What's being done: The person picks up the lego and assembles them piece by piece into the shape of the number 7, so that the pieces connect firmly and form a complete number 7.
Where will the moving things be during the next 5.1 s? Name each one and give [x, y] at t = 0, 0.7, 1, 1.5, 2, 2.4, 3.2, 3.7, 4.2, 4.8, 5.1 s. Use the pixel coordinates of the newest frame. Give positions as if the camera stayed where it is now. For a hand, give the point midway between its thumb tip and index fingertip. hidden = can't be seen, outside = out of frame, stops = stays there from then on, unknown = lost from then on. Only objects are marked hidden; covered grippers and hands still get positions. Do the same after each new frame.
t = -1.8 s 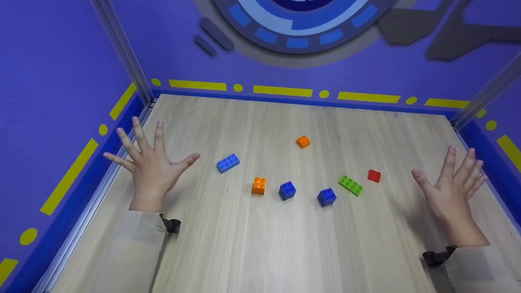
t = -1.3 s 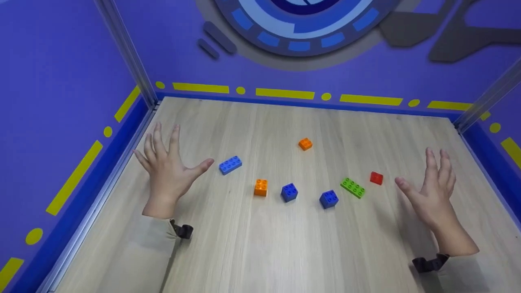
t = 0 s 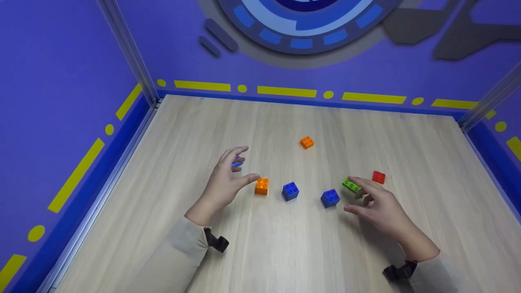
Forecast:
tall orange square brick: [261, 186] [261, 186] [261, 186] [263, 187] [263, 187] [263, 187] [273, 180] [317, 187] [326, 196] [330, 198] [329, 199]
dark blue square brick: [330, 198] [330, 198] [330, 198] [330, 198] [329, 199] [327, 200] [324, 205] [324, 205] [322, 209] stops
left hand: [256, 165] [262, 174] [265, 179] [267, 187] [267, 188] [267, 188] [277, 181] [321, 188] [331, 197] [333, 200] [333, 201]
right hand: [349, 196] [345, 203] [341, 201] [337, 200] [334, 203] [330, 203] [329, 208] stops

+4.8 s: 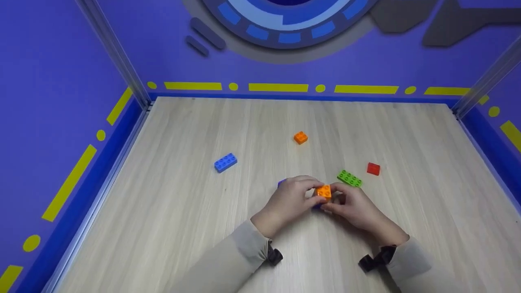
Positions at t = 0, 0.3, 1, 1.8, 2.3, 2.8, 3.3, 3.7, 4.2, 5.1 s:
dark blue square brick: [282, 184] [282, 184] [282, 184] [282, 184] [285, 187] [283, 184] [282, 183] [287, 183] [304, 178] [321, 182]
left hand: [327, 194] [328, 195] [327, 194] [297, 182] [288, 190] [285, 189] [285, 187] [289, 185] [305, 179] [324, 184]

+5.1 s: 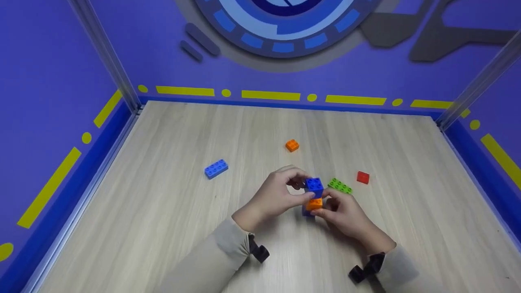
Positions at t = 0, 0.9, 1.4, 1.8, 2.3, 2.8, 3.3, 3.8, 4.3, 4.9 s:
lime green flat brick: [339, 186] [339, 186] [339, 186] [339, 186] [339, 186] [339, 186] [339, 186] [340, 187] [336, 184] [329, 178]
right hand: [316, 209] [314, 204] [314, 205] [314, 205] [314, 205] [317, 209] [339, 187] [347, 191] [342, 190] [335, 186]

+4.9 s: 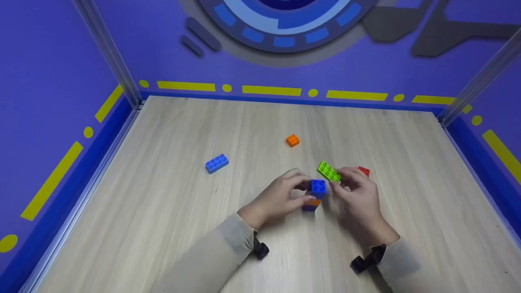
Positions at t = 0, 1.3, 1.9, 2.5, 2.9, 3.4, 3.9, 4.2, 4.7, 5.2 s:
dark blue square brick: [317, 189] [315, 196] [317, 197] [317, 198] [317, 199] [315, 198] stops
lime green flat brick: [329, 173] [314, 182] stops
left hand: [317, 193] [316, 195] [320, 187] [319, 190] [317, 192] [314, 191] [316, 187] [328, 159] [346, 158] [362, 158]
right hand: [335, 180] [325, 186] [323, 187] [321, 189] stops

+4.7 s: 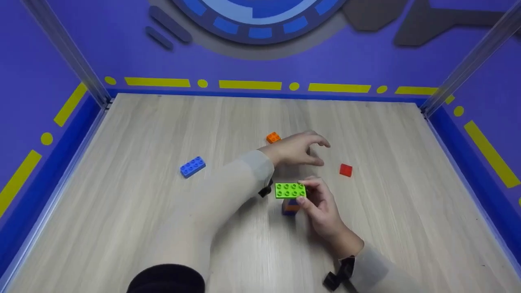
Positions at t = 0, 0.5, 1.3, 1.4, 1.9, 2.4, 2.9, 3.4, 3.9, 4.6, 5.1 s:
small red square brick: [346, 170] [346, 170] [345, 168] [342, 167] [335, 158] [315, 153] [280, 163] [260, 176] [266, 187] stops
left hand: [328, 157] [345, 155] [346, 173] [343, 171] [336, 165] [315, 158] [283, 166] [265, 178] [270, 191] [282, 197] [285, 195]

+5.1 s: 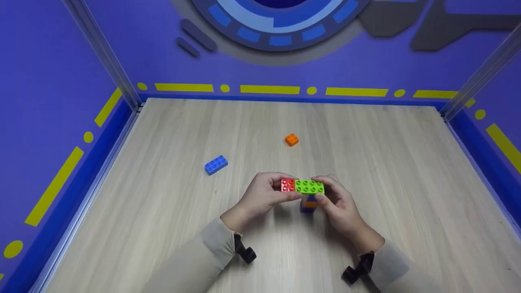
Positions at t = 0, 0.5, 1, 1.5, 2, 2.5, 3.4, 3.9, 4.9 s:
tall orange square brick: [309, 204] [307, 213] [305, 215] stops
dark blue square brick: [307, 210] [304, 218] [302, 219] [301, 220] stops
dark blue square brick: [310, 198] [309, 206] [308, 208] [306, 213] stops
lime green flat brick: [309, 187] [306, 195] [304, 198] [303, 202] [303, 203] [304, 202] [305, 200] [306, 202] [312, 200]
small red square brick: [288, 185] [284, 192] [282, 195] [281, 200] [280, 201] [281, 201] [282, 200] [284, 201] hidden
light blue long brick: [216, 165] [216, 165] [216, 165] [216, 165] [220, 166] [237, 160] [296, 170] [294, 187] [291, 197]
left hand: [303, 192] [299, 200] [295, 204] [291, 207] [291, 209] [292, 209] [295, 206] [301, 202] [295, 208]
right hand: [316, 189] [315, 173] [276, 149] [242, 157] [228, 166] [247, 161] [310, 175] [308, 191] [301, 200]

